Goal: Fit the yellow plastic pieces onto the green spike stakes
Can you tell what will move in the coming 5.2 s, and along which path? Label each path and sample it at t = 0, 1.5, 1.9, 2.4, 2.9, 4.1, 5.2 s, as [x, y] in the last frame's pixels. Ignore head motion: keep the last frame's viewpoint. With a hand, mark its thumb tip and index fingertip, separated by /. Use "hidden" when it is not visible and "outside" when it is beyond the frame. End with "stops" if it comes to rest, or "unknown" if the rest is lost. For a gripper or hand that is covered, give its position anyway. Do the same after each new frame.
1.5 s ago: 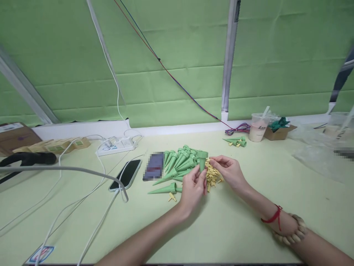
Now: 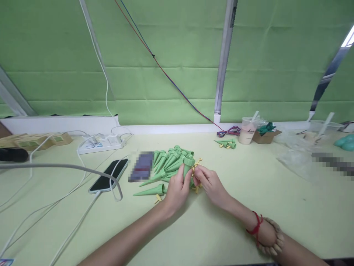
green spike stake: [187, 168] hidden [197, 180] [198, 179] [195, 184] [181, 160] [182, 163]
small yellow plastic valve: [194, 168] [196, 169] [202, 176] [204, 178] hidden [187, 165] [189, 168]
right hand: [195, 169]/[197, 183] [198, 169]/[205, 181] [204, 171]/[216, 187] [206, 172]/[215, 188] [202, 169]/[212, 183] [187, 170]/[191, 176] [190, 170]/[193, 172]

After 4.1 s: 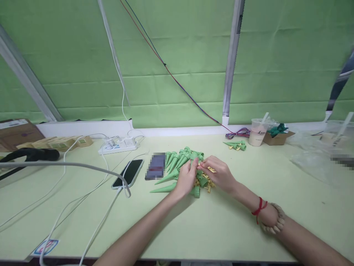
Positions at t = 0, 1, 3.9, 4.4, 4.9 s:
green spike stake: [194, 159] [195, 161] [193, 162] [195, 164] [183, 154]
left hand: [198, 159]/[194, 171] [199, 161]/[196, 172] [198, 159]/[199, 167] [200, 161]/[199, 169] [187, 151]/[189, 162]
right hand: [200, 168]/[204, 174] [203, 168]/[205, 170] [204, 167]/[203, 167] [203, 167]/[199, 166] [207, 167]/[205, 169]

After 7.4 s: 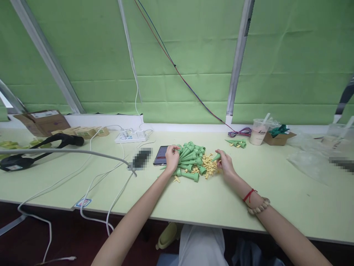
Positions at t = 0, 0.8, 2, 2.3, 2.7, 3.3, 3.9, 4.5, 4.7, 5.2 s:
green spike stake: [216, 157] [216, 156] [215, 158] [211, 161] [205, 159] [201, 155] stops
left hand: [175, 153]/[180, 150] [176, 148]/[179, 151] [183, 157]/[189, 162] [189, 160]/[189, 163] [201, 159]/[203, 157] [202, 157]/[202, 164] [201, 156]/[203, 157] [205, 158]/[205, 159] [208, 160]/[204, 162] [209, 158]/[205, 163]
right hand: [217, 151]/[215, 153] [215, 149]/[216, 150] [214, 151]/[214, 152] [208, 152]/[210, 152] [208, 153]/[205, 149] [206, 153]/[207, 153] [207, 154]/[207, 157] stops

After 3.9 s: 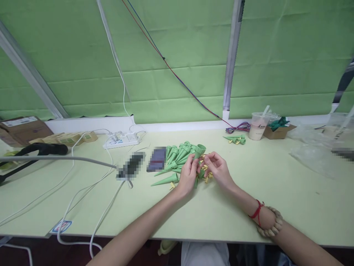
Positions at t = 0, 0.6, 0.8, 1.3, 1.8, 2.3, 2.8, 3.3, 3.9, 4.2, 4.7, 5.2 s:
green spike stake: [197, 157] [199, 157] [200, 158] [200, 159] [198, 160] [200, 161] [203, 161] [195, 160] [200, 162] [195, 155] stops
small yellow plastic valve: [204, 157] [205, 156] [206, 155] [205, 156] [203, 157] [205, 157] [208, 160] [205, 157] [202, 155] [200, 154] [199, 150] [200, 150]
left hand: [198, 159]/[201, 159] [203, 161]/[203, 162] [206, 163]/[203, 165] [207, 162]/[203, 166] [204, 160]/[195, 172] [207, 161]/[199, 171] [212, 168]/[203, 172] [195, 154]/[195, 150] [203, 160]/[201, 157] [197, 156]/[193, 150] [195, 153]/[190, 146] [195, 155]/[192, 146]
right hand: [205, 157]/[205, 159] [207, 154]/[205, 158] [208, 153]/[206, 159] [206, 155]/[207, 160] [204, 157]/[207, 163] [206, 156]/[210, 163] [209, 156]/[216, 169] [198, 149]/[204, 163] [204, 153]/[209, 167] [198, 156]/[207, 160] [199, 152]/[199, 150] [199, 152]/[197, 152]

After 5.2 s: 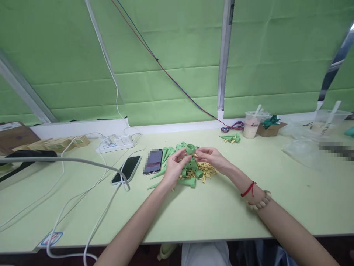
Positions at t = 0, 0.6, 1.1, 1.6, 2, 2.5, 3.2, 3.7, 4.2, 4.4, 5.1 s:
small yellow plastic valve: [196, 151] [193, 159] [190, 156] [191, 156] [192, 157] [191, 157] [191, 157] [192, 157] [191, 155] [192, 157] hidden
left hand: [192, 156]/[189, 148] [191, 158]/[191, 150] [188, 154]/[187, 147] [189, 155]/[189, 148] [191, 156]/[191, 150] [189, 155]/[190, 149] [191, 154]/[194, 155] [187, 154]/[190, 148] [187, 153]/[188, 147] [177, 151]/[177, 145] [180, 157]/[182, 151]
right hand: [196, 152]/[194, 153] [192, 160]/[197, 162] [191, 155]/[188, 159] [192, 155]/[192, 158] [192, 158]/[195, 159] [191, 156]/[190, 160] [190, 157]/[191, 165] [190, 160]/[193, 162] [190, 157]/[189, 159] [194, 158]/[191, 162] [216, 151]/[215, 146]

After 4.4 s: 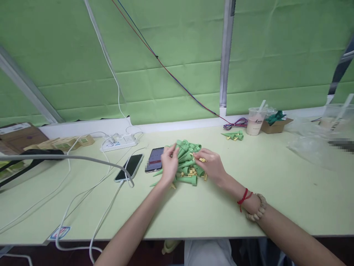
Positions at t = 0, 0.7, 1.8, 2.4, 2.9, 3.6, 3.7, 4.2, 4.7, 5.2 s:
green spike with yellow valve: [235, 137] [235, 137] [228, 139] [225, 144] [221, 147] [215, 154] [214, 155] [212, 156] [215, 157] [215, 157]
green spike stake: hidden [240, 136] hidden [221, 140] [225, 143] [231, 149] [231, 149] [232, 149] [234, 148] [231, 148]
left hand: [178, 148]/[178, 143] [181, 155]/[183, 148] [188, 160]/[193, 159] [185, 158]/[190, 156] [213, 157]/[216, 153] [218, 154]/[215, 154] [217, 154]/[212, 157] [214, 152]/[206, 159] [213, 151]/[207, 145] [215, 152]/[214, 146]
right hand: [195, 156]/[193, 160] [218, 149]/[218, 143] [229, 141]/[227, 136] [223, 143]/[221, 139] unknown

